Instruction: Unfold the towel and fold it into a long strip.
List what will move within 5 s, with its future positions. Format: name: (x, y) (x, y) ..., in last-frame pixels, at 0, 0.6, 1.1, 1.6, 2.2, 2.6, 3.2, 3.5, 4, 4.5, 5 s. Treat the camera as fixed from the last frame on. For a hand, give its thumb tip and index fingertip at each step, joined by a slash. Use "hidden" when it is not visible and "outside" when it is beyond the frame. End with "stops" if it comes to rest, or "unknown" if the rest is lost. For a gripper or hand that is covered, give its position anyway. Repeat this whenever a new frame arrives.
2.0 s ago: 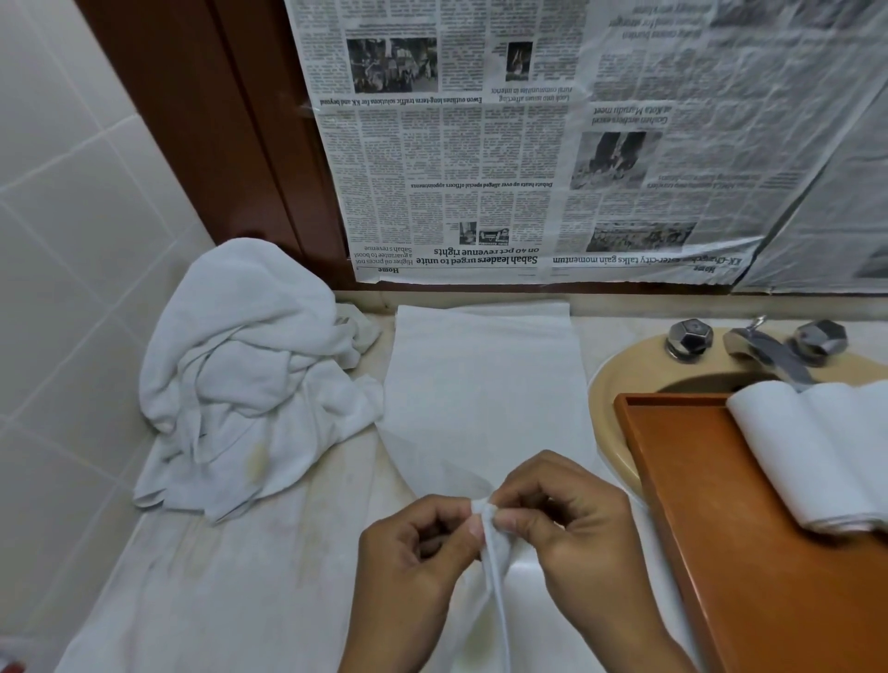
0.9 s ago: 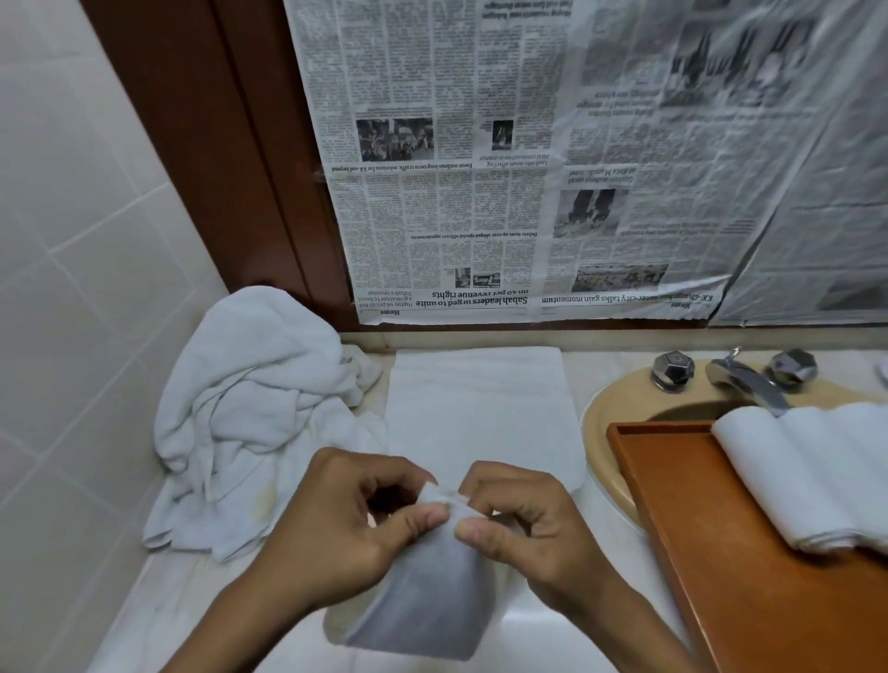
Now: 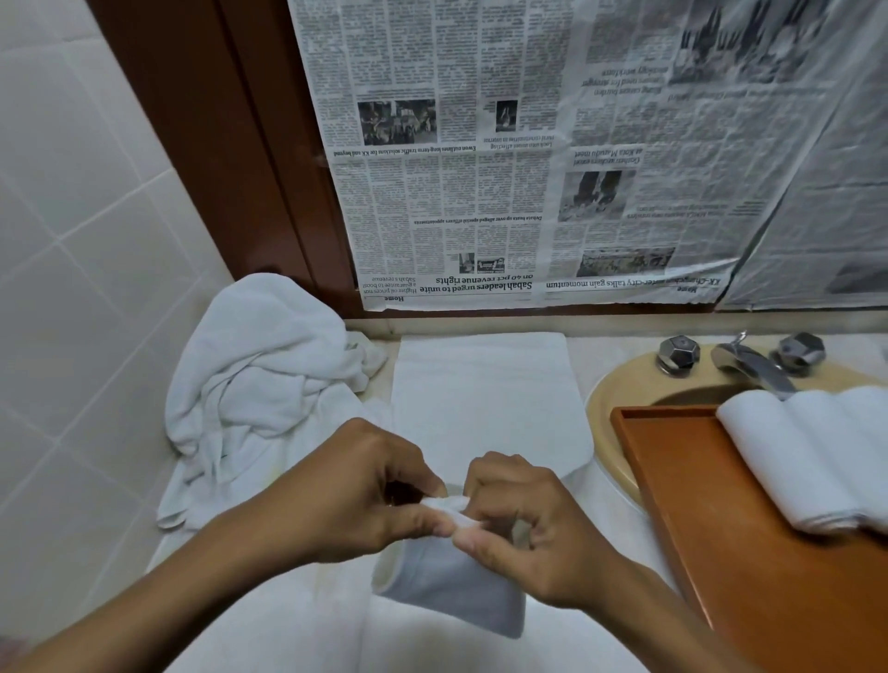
white hand towel: (458, 465) (473, 463) (446, 437) (440, 443) (451, 461) (449, 476) (447, 477) (445, 477) (461, 520) (478, 569) (478, 576)
left hand: (463, 526)/(457, 494) (395, 465)/(378, 469) (394, 400)/(388, 408) (420, 408)/(409, 412) (365, 411)/(355, 421) (334, 399)/(330, 413) (311, 377)/(303, 392) (300, 381)/(293, 390) (268, 369)/(286, 376) (271, 384)/(277, 395) (286, 375)/(278, 379)
right hand: (450, 520)/(477, 535) (516, 496)/(543, 503) (456, 522)/(481, 508) (444, 430)/(456, 455) (483, 483)/(499, 518) (502, 495)/(516, 514) (521, 507)/(545, 527) (529, 508)/(561, 526) (522, 475)/(582, 491) (564, 617)/(620, 588) (610, 661)/(642, 663)

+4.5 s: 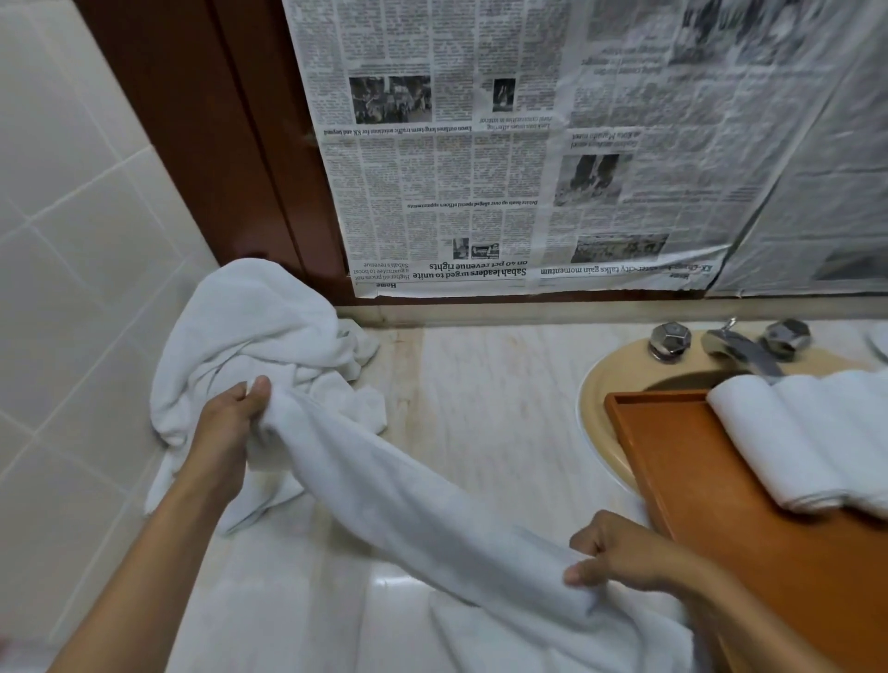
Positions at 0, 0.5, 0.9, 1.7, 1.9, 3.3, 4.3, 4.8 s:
white hand towel: (479, 555) (480, 562) (479, 530) (515, 498) (518, 493) (518, 489) (519, 485) (509, 488)
left hand: (263, 372)/(270, 384) (278, 363)/(270, 367) (296, 349)/(294, 359) (404, 312)/(404, 321) (435, 312)/(428, 324) (539, 425)/(537, 399) (516, 417)/(516, 393) (506, 402)/(506, 379)
right hand: (566, 600)/(619, 571) (613, 642)/(643, 643) (621, 613)/(680, 601) (642, 545)/(688, 602) (637, 590)/(654, 640) (585, 553)/(623, 573) (607, 572)/(593, 583) (588, 597)/(597, 642)

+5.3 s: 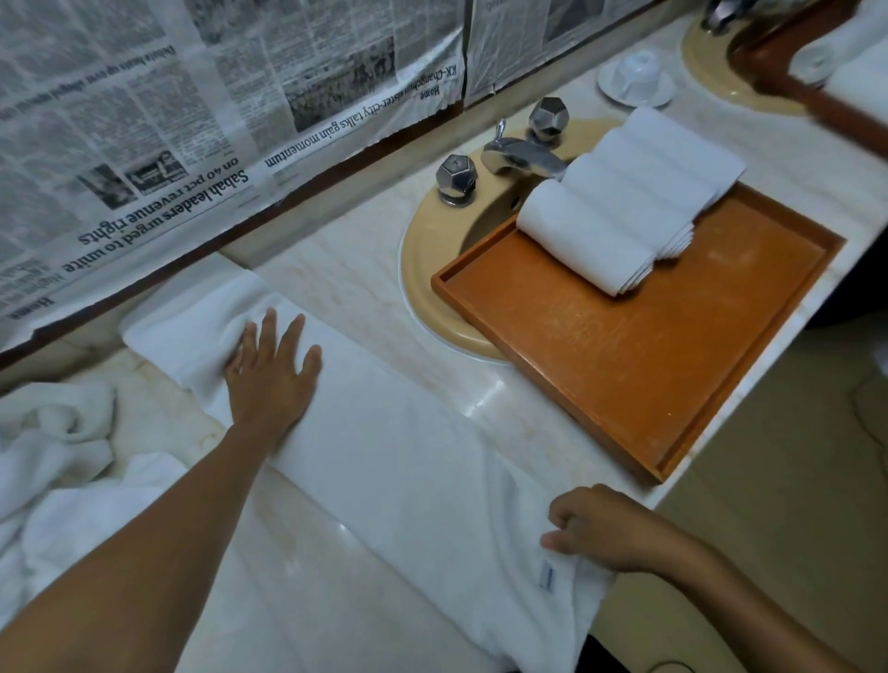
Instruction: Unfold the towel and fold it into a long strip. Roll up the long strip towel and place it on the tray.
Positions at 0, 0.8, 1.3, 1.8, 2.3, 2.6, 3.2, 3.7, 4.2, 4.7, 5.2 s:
white hand towel: (372, 458) (366, 451) (359, 440) (357, 443) (358, 444) (351, 439) (342, 441) (307, 477) (326, 517) (340, 515) (344, 520)
left hand: (312, 351)/(294, 321) (334, 345)/(317, 326) (337, 379)/(321, 349) (336, 379)/(319, 347) (337, 378)/(321, 346) (315, 372)/(303, 339) (425, 525)/(390, 481) (437, 608)/(410, 551) outside outside outside
right hand: (539, 537)/(579, 532) (547, 511)/(592, 524) (541, 504)/(584, 510) (552, 508)/(571, 523) (381, 463)/(399, 408) (485, 513)/(503, 445) (483, 542)/(506, 474) (445, 602)/(433, 533) (459, 614)/(433, 570) outside/(441, 654) outside/(467, 657)

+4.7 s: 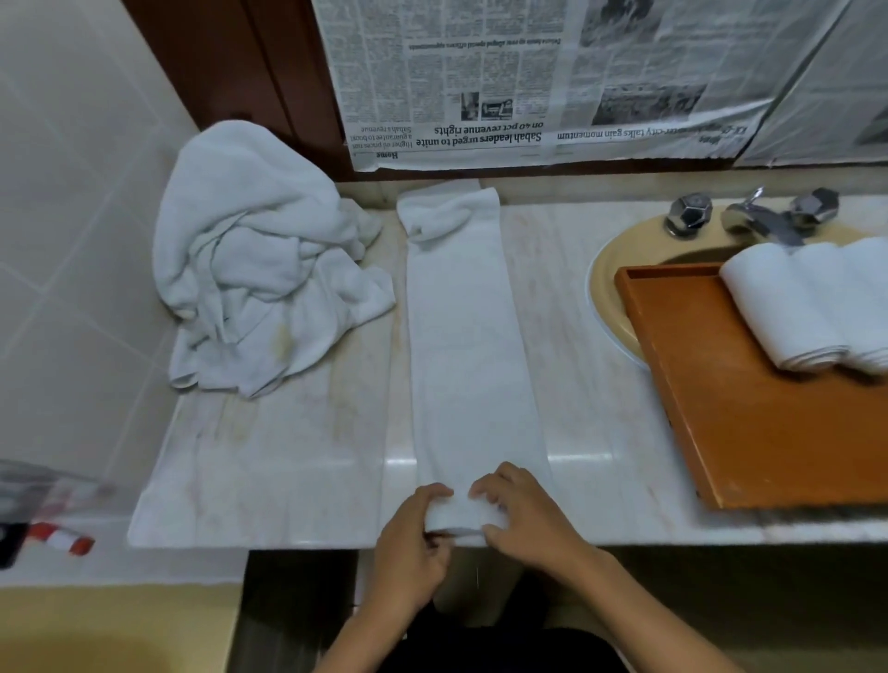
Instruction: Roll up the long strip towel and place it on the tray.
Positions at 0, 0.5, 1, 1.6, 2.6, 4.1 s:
left hand: (446, 543)/(455, 498) (447, 519)/(442, 508) (424, 513)/(419, 516) (418, 513)/(403, 522) (421, 518)/(422, 496) (405, 483)/(422, 473)
right hand: (480, 521)/(466, 488) (493, 541)/(482, 501) (529, 518)/(515, 511) (533, 494)/(524, 500) (538, 511)/(523, 503) (528, 489)/(512, 474)

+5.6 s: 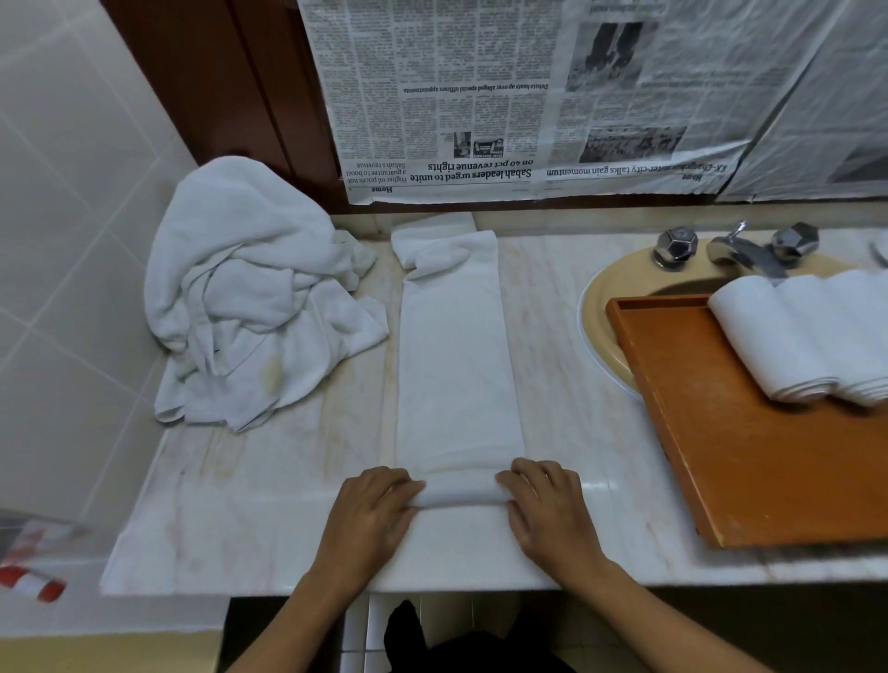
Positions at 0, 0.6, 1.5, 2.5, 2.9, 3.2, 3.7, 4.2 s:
white hand towel: (455, 368) (458, 373) (458, 369) (458, 381) (457, 381) (458, 380) (460, 396) (459, 391)
left hand: (409, 506)/(415, 485) (408, 487)/(403, 474) (406, 491)/(407, 463) (407, 487)/(416, 484) (423, 519)/(420, 483) (424, 508)/(420, 473) (425, 509)/(429, 481) (424, 519)/(426, 492)
right hand: (517, 504)/(504, 478) (505, 487)/(513, 482) (516, 505)/(502, 476) (516, 495)/(502, 488) (524, 517)/(505, 481) (515, 504)/(502, 472) (512, 498)/(519, 481) (516, 506)/(515, 485)

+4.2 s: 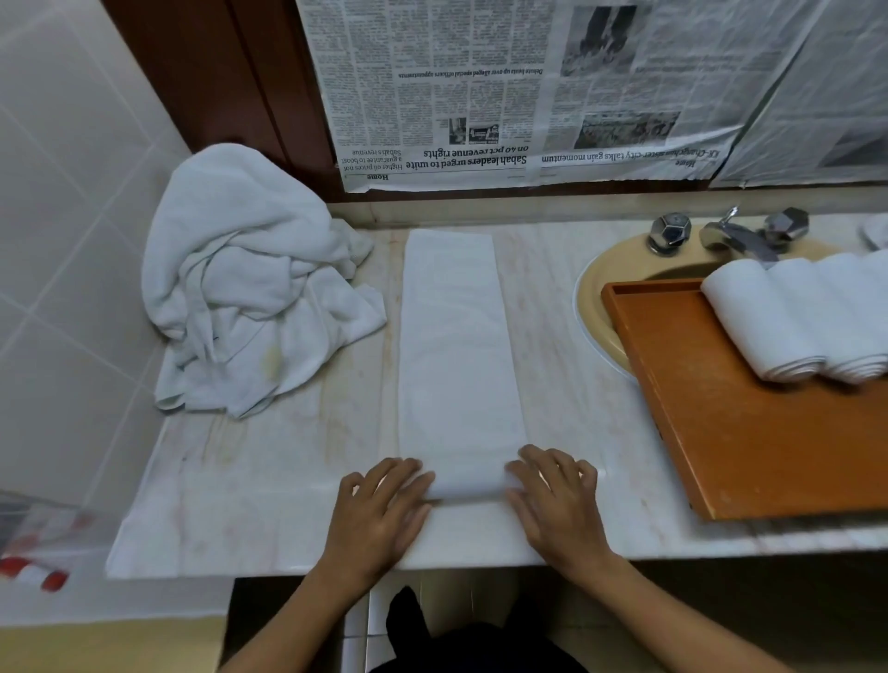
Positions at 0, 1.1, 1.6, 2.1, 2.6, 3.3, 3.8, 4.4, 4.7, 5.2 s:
white hand towel: (458, 375) (457, 400) (456, 390) (459, 401) (459, 397) (462, 410) (460, 406) (459, 399) (461, 450) (454, 449)
left hand: (425, 499)/(427, 473) (424, 520)/(426, 473) (421, 468)/(415, 447) (405, 434)/(399, 431) (429, 496)/(425, 455) (429, 464)/(438, 434) (429, 492)/(429, 455) (422, 483)/(424, 417) (432, 518)/(435, 462) (425, 498)/(437, 455)
right hand: (515, 484)/(513, 465) (498, 488)/(494, 462) (504, 493)/(499, 456) (486, 469)/(482, 440) (493, 487)/(500, 454) (490, 474)/(497, 443) (493, 489)/(497, 454) (492, 478)/(492, 422) (491, 509)/(493, 465) (499, 472)/(493, 468)

